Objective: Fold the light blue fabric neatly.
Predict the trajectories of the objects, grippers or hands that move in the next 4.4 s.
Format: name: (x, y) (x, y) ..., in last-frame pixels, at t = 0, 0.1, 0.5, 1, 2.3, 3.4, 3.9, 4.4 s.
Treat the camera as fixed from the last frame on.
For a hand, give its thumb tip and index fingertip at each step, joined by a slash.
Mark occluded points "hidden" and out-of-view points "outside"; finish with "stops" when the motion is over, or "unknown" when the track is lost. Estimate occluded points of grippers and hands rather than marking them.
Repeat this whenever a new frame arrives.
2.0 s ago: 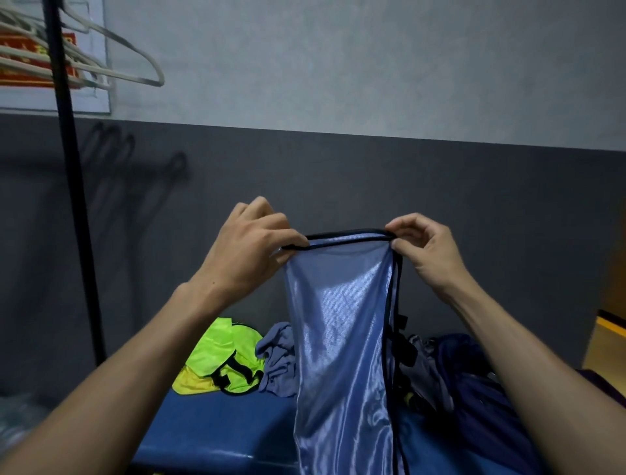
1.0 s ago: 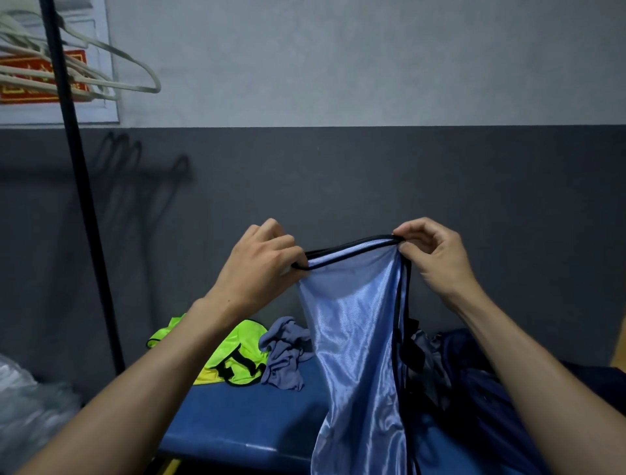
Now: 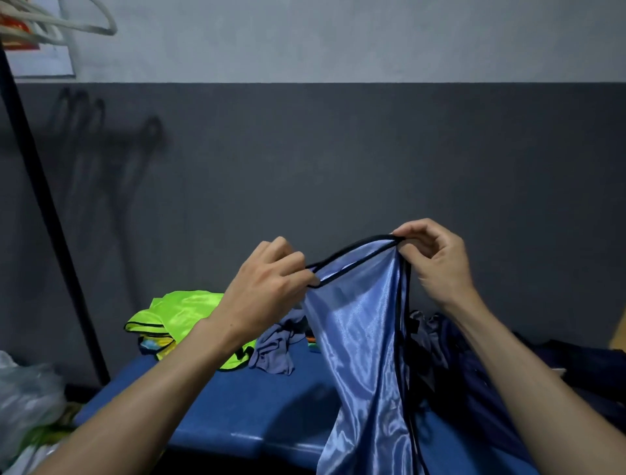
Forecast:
light blue satin vest with black trim: (367, 362) (362, 356) (351, 337) (348, 315) (310, 247) (383, 279) (335, 327) (324, 384)
left hand: (301, 277)/(313, 280) (301, 279)/(314, 282) (302, 279)/(311, 283) (310, 270)/(308, 271) (310, 59)/(282, 84) (399, 85)/(381, 120) (266, 269)/(263, 282) (173, 383)/(163, 392)
right hand: (402, 247)/(396, 236) (396, 247)/(391, 235) (380, 247)/(373, 237) (377, 235)/(369, 225) (399, 143)/(375, 131) (455, 126)/(454, 110) (304, 255)/(294, 251) (222, 341)/(215, 341)

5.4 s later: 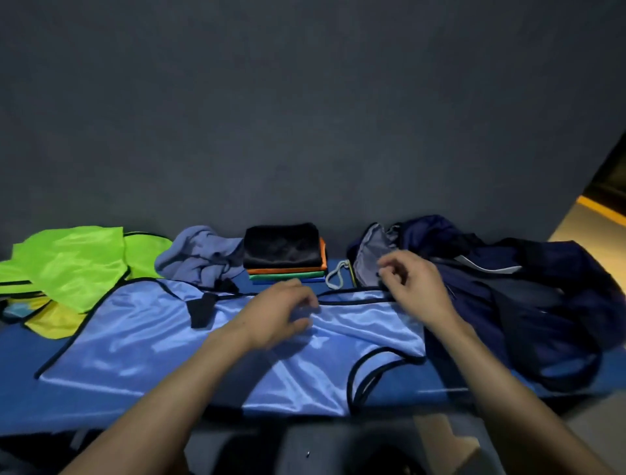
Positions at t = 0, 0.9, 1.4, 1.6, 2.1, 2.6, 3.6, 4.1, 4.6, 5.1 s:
light blue satin vest with black trim: (249, 364) (248, 342) (250, 340) (250, 339) (245, 340) (246, 340) (243, 337) (247, 334) (252, 336) (243, 336)
left hand: (311, 319)/(316, 307) (383, 292)/(384, 283) (390, 291)/(385, 297) (385, 283)/(382, 290) (379, 274)/(378, 285) (382, 293)/(384, 285) (388, 275)/(393, 259) (400, 278)/(404, 268) (405, 275)/(405, 265) (398, 287)/(399, 285)
right hand: (383, 272)/(380, 269) (399, 294)/(404, 309) (394, 309)/(404, 284) (391, 308)/(398, 309) (411, 299)/(420, 317) (393, 317)/(389, 311) (397, 289)/(392, 300) (396, 286)/(384, 289) (394, 297)/(391, 295) (411, 310)/(396, 295)

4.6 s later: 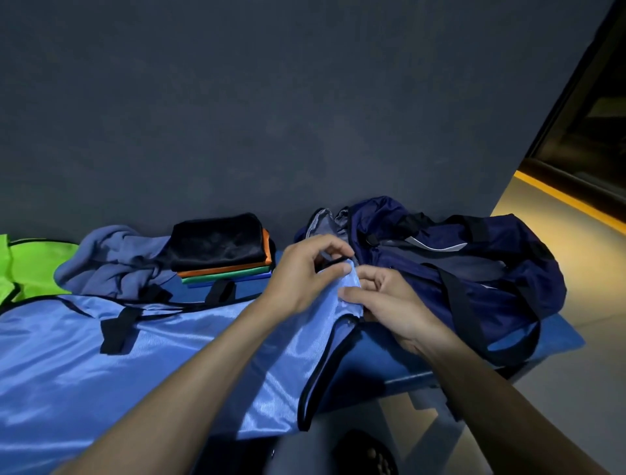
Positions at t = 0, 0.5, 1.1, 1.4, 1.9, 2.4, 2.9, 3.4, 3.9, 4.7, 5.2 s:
light blue satin vest with black trim: (171, 357) (160, 359) (146, 364) (140, 369) (165, 372) (162, 377) (177, 366) (210, 372) (214, 372) (214, 369) (215, 367)
left hand: (349, 266)/(349, 255) (342, 280)/(345, 276) (331, 288)/(328, 289) (296, 282)/(294, 273) (317, 382)/(300, 356) (287, 348)/(277, 347) (244, 337)/(243, 312) (246, 338)/(252, 319) (208, 340)/(193, 347) (212, 309)/(214, 302) (289, 361)/(299, 322)
right hand: (339, 291)/(336, 288) (358, 303)/(341, 288) (351, 259)/(355, 280) (355, 258)/(361, 279) (348, 251)/(358, 275) (356, 256)/(363, 276) (363, 262)/(371, 285) (383, 256)/(388, 274) (380, 255)/(384, 272) (383, 254)/(388, 272) (389, 238)/(407, 260)

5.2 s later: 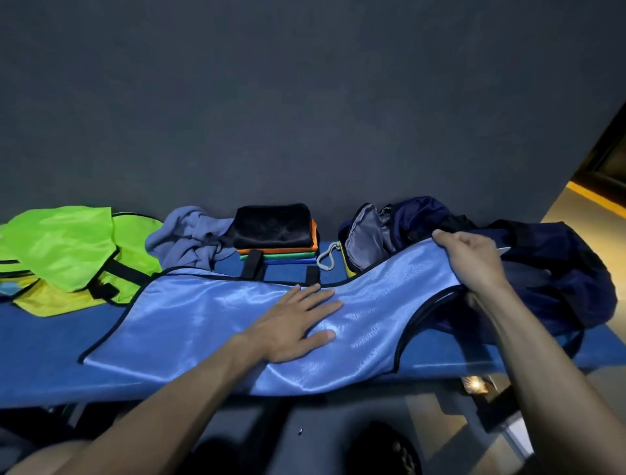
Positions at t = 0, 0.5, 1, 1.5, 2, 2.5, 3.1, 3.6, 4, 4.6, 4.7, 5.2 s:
light blue satin vest with black trim: (269, 328) (247, 334) (228, 332) (213, 339) (229, 330) (227, 330) (225, 328) (226, 331) (216, 330) (221, 327) stops
left hand: (331, 333)/(341, 302) (197, 294)/(207, 275) (195, 275)/(203, 276) (195, 276)/(193, 285) (172, 260)/(163, 284) (170, 259)/(152, 280) (169, 258)/(157, 285) (171, 260)/(152, 281) (171, 257)/(154, 277) (168, 254)/(154, 269) (166, 256)/(153, 266) (252, 317)/(240, 276)
right hand: (432, 230)/(448, 251) (284, 226)/(291, 240) (245, 228)/(252, 238) (217, 264)/(213, 264) (272, 285)/(273, 283) (289, 283)/(290, 274) (299, 277)/(297, 278) (294, 272)/(291, 280) (212, 336)/(242, 326) (283, 294)/(300, 303) (290, 291)/(311, 305) (280, 294)/(292, 299)

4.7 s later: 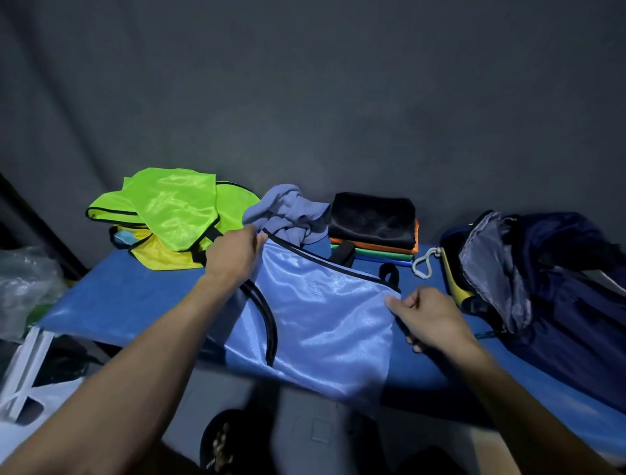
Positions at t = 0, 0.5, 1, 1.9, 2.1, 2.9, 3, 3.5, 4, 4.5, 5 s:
light blue satin vest with black trim: (308, 318) (310, 319) (340, 329) (339, 328) (337, 328) (349, 328) (348, 328) (352, 329) (350, 332) (350, 328) (299, 323)
left hand: (262, 233)/(248, 241) (344, 317)/(333, 268) (300, 274)/(283, 266) (382, 318)/(375, 281) (379, 320)/(371, 281) (376, 257)/(365, 259) (371, 250)/(362, 251) (355, 284)/(353, 281) (355, 307)/(335, 265) (384, 329)/(376, 279) (292, 262)/(282, 277)
right hand: (386, 297)/(410, 318) (375, 297)/(390, 306) (412, 267)/(445, 294) (408, 271)/(419, 283) (401, 272)/(413, 285) (405, 280)/(409, 280) (403, 277)/(409, 278) (406, 289)/(423, 311) (416, 288)/(434, 308) (402, 302)/(398, 287) (266, 308)/(283, 263)

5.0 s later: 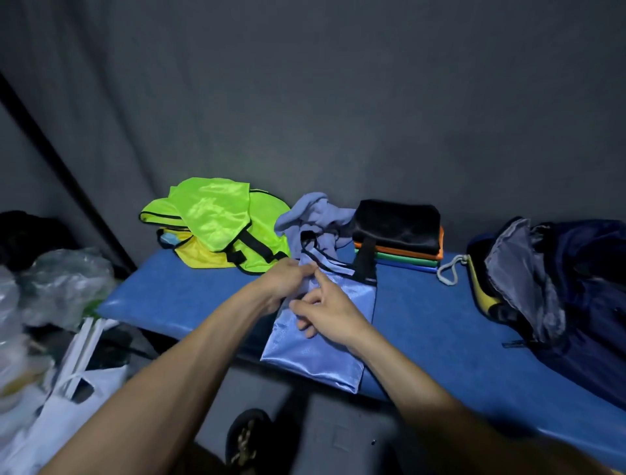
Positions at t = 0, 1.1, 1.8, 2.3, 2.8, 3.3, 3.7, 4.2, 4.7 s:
light blue satin vest with black trim: (323, 321) (329, 307) (363, 292) (362, 307) (359, 310) (364, 310) (364, 311) (366, 317) (365, 320)
left hand: (317, 263)/(308, 277) (332, 389)/(343, 333) (331, 262)/(346, 264) (338, 266)/(338, 269) (335, 267)/(337, 271) (338, 300)/(319, 274) (337, 303)/(320, 281) (329, 329)/(313, 335) (355, 349)/(324, 351)
right hand: (292, 304)/(309, 264) (340, 361)/(330, 341) (399, 295)/(396, 279) (392, 305)/(399, 293) (386, 360)/(392, 337) (394, 346)/(396, 326) (396, 343)/(401, 328) (397, 356)/(406, 349) (404, 350)/(415, 352)

